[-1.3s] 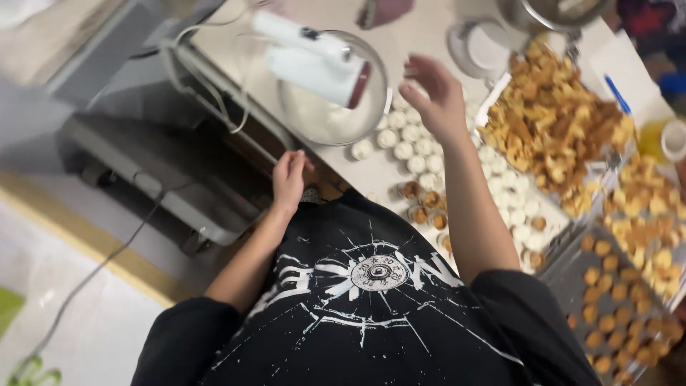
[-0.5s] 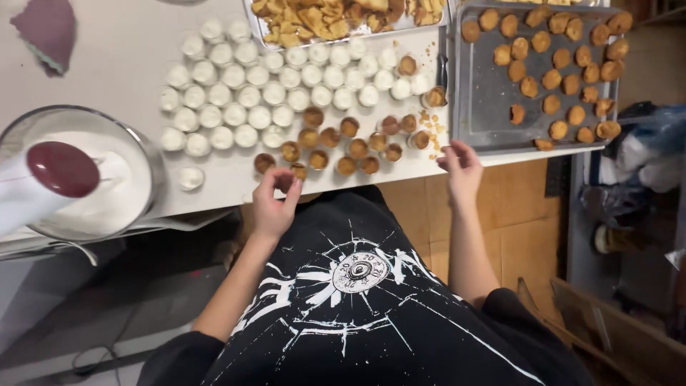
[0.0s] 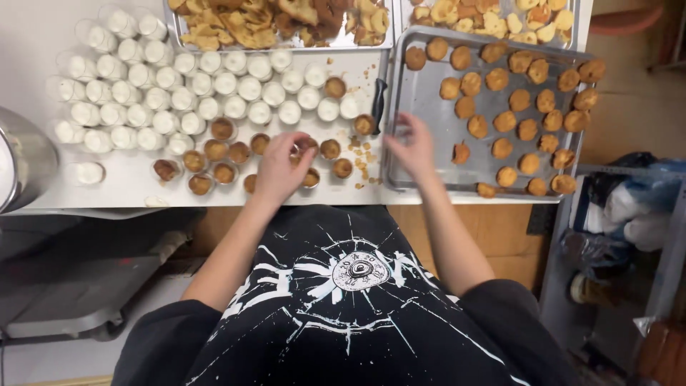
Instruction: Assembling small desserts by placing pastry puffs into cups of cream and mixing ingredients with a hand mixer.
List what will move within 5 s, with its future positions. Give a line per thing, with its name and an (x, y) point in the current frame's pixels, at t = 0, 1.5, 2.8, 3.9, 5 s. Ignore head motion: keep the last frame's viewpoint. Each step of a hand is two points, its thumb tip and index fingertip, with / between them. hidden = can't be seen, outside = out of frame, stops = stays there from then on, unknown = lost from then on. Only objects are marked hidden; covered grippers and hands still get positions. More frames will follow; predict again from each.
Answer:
small clear cup of cream: (349, 107) (382, 132) (346, 153) (338, 155) (340, 153)
round brown pastry puff: (461, 57) (465, 63) (352, 154) stops
left hand: (310, 150)/(304, 137) (367, 165)/(356, 143) (373, 164)/(361, 136) (378, 168)/(368, 136) (379, 169)/(373, 139)
right hand: (388, 137)/(401, 113) (459, 67)/(471, 61) (368, 147)/(367, 138) (372, 162)/(366, 142) (369, 187)/(361, 159)

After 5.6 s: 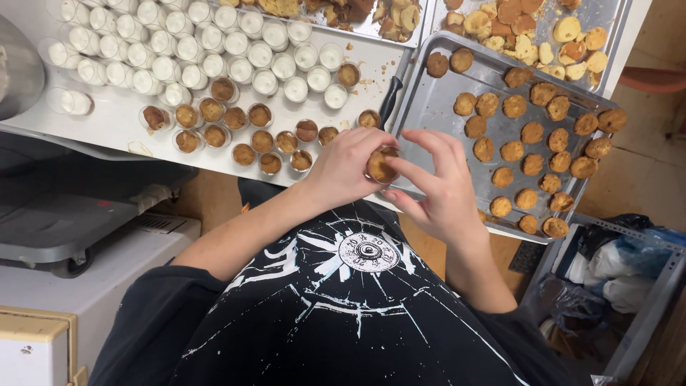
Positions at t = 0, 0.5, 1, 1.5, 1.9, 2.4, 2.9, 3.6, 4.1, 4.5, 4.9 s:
small clear cup of cream: (382, 165) (381, 163) (378, 163) (374, 162) (362, 164) (346, 160) (180, 143) (138, 123) stops
round brown pastry puff: (383, 165) (380, 163) (378, 163) (372, 163) (359, 165) (342, 160) (179, 142) (137, 122) stops
small clear cup of cream: (73, 102) (73, 102) (73, 102) (73, 102) (73, 102) (73, 102) (73, 102) (73, 102) (177, 123) (335, 124) (458, 161)
round brown pastry puff: (483, 149) (483, 149) (483, 149) (483, 149) (483, 149) (483, 149) (483, 149) (483, 149) (483, 149) (483, 149) (525, 145)
left hand: (393, 178)/(391, 148) (392, 175)/(392, 144) (393, 174)/(392, 144) (386, 176)/(387, 143) (381, 176)/(377, 147) (368, 169)/(363, 140) (213, 147)/(186, 124) (197, 117)/(152, 102) (190, 129)/(160, 122) (301, 145)/(282, 120) (368, 178)/(361, 148)
right hand: (381, 195)/(389, 158) (385, 199)/(392, 170) (381, 203)/(391, 167) (366, 208)/(374, 165) (361, 207)/(369, 161) (346, 201)/(356, 156) (316, 182)/(315, 152) (357, 182)/(362, 163) (469, 183)/(471, 183) (500, 170)/(503, 168) (487, 148)/(501, 144)

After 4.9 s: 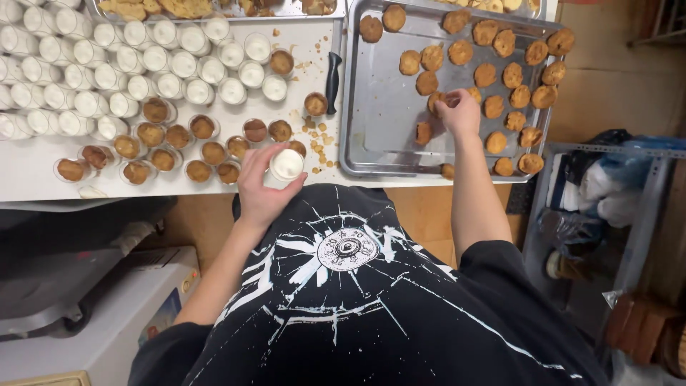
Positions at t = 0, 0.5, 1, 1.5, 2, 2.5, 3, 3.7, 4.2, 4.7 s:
small clear cup of cream: (286, 165) (303, 161) (296, 166) (314, 157) (286, 165) (289, 172) (290, 176) (287, 180) (292, 183) (291, 186)
round brown pastry puff: (437, 103) (432, 110) (414, 119) (323, 162) (277, 170) (287, 175) (292, 175) (301, 172) (306, 174) (304, 179)
left hand: (303, 173)/(284, 146) (309, 171)/(292, 142) (314, 171)/(298, 139) (347, 156)/(337, 119) (341, 156)/(328, 121) (341, 161)/(328, 127) (341, 163)/(332, 128) (343, 164)/(332, 125) (348, 168)/(336, 129) (348, 171)/(338, 132)
right hand: (436, 104)/(449, 96) (421, 120)/(433, 113) (418, 116)/(417, 105) (406, 110)/(410, 95) (357, 132)/(360, 119) (347, 141)/(343, 129) (343, 139)/(345, 126) (351, 155)/(348, 137) (350, 163)/(343, 137) (363, 168)/(357, 155)

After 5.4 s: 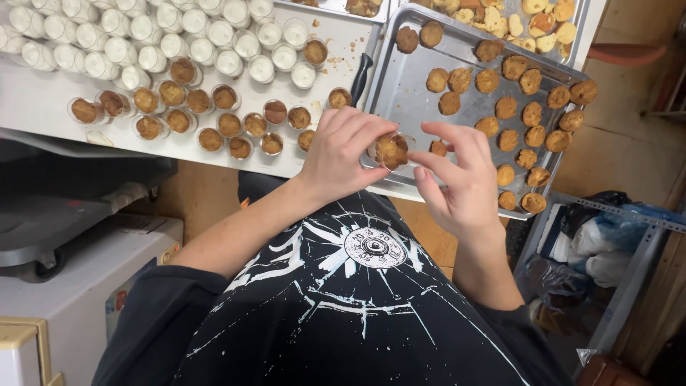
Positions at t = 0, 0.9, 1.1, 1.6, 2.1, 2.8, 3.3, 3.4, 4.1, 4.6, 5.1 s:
small clear cup of cream: (390, 150) (259, 85) (264, 89) (256, 92) hidden hidden hidden (269, 95) stops
round brown pastry puff: (391, 150) (256, 84) (262, 88) (255, 92) hidden hidden hidden (270, 95) stops
small clear cup of cream: (260, 70) (260, 70) (260, 70) (260, 70) (260, 70) (255, 68) (263, 83) (277, 92) (370, 150) (387, 157) (382, 163)
round brown pastry puff: (449, 103) (449, 103) (449, 103) (449, 103) (449, 103) (449, 103) (449, 103) (449, 103) (447, 113) (396, 152) (381, 160)
left hand: (386, 169)/(393, 128) (279, 106)/(271, 75) (274, 108)/(272, 76) (274, 101)/(258, 68) (256, 98)/(256, 95) (266, 85)/(243, 43) (269, 94)/(244, 68) (276, 104)/(250, 79) (378, 161)/(375, 100) (396, 167)/(396, 96) (391, 169)/(388, 100)
right hand: (413, 171)/(410, 153) (357, 156)/(353, 148) (363, 162)/(359, 154) (391, 180)/(390, 171) (404, 190)/(403, 181) (418, 194)/(417, 185) (460, 147)/(464, 145) (458, 131)/(471, 123) (444, 113)/(451, 107) (396, 154)/(402, 141) (393, 152)/(395, 139)

